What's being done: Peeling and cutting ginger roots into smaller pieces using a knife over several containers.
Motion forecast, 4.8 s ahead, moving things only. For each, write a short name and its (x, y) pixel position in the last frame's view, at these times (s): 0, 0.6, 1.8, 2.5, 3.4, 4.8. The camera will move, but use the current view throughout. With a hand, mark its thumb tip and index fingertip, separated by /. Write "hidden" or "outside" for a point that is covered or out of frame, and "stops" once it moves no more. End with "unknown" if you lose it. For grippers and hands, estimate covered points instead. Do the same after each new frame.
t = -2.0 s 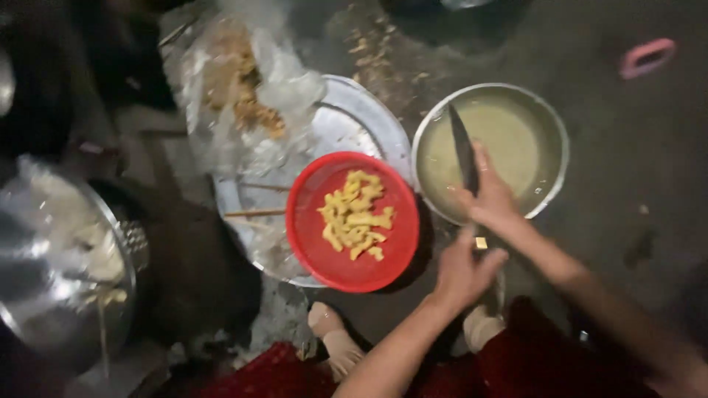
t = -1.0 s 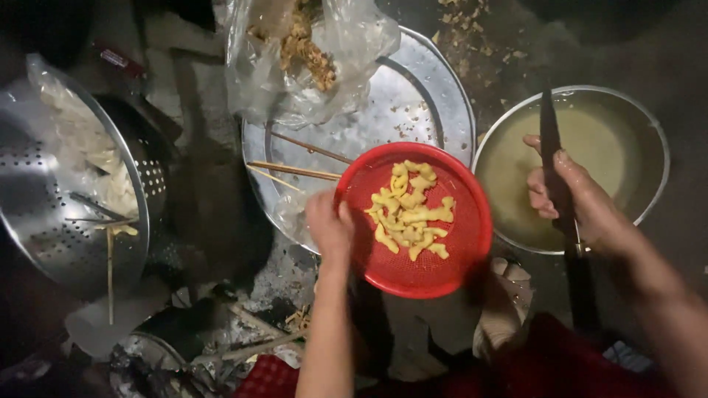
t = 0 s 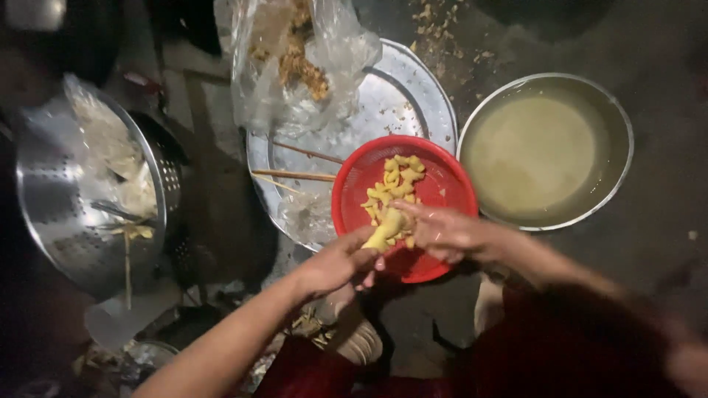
kitchen knife: (465, 245) (547, 219) (537, 240) (588, 204) (643, 203) (415, 195)
red plastic basket: (405, 208) (405, 208) (405, 208) (405, 208) (405, 208) (365, 193)
left hand: (377, 252)/(391, 239) (409, 224)/(405, 213) (430, 188)/(429, 184) (425, 181)/(430, 175) (548, 178)/(549, 147) (320, 232)/(319, 224)
right hand: (417, 237)/(395, 203) (531, 193)/(506, 171) (515, 204)/(502, 178) (582, 188)/(557, 155) (639, 167)/(609, 138) (390, 193)/(394, 132)

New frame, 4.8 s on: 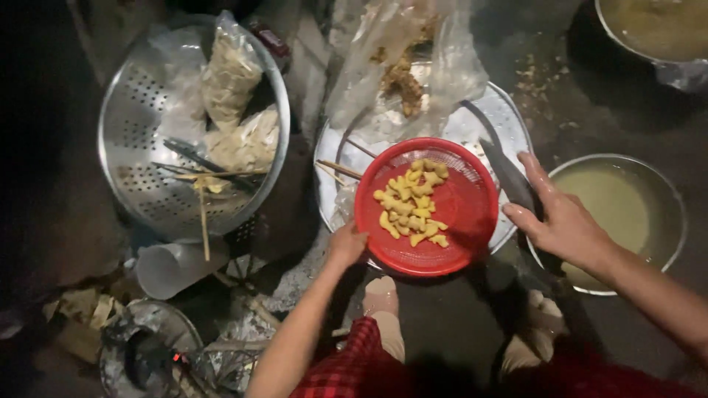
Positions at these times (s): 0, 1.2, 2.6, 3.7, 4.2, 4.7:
kitchen knife: (529, 216) (456, 232) (453, 227) (456, 237) (450, 249) (445, 257)
knobby peeled ginger root: hidden (416, 205) (382, 216) (386, 227) (389, 226) (396, 222)
left hand: (367, 232)/(364, 225) (418, 208)/(413, 191) (371, 218)/(379, 207) (382, 234)/(392, 226) (386, 238)/(391, 222) (393, 236)/(390, 222)
right hand: (507, 207)/(519, 153) (344, 235)/(358, 259) (446, 191)/(437, 214) (440, 203)/(427, 186) (426, 214)/(413, 201) (418, 222)/(420, 192)

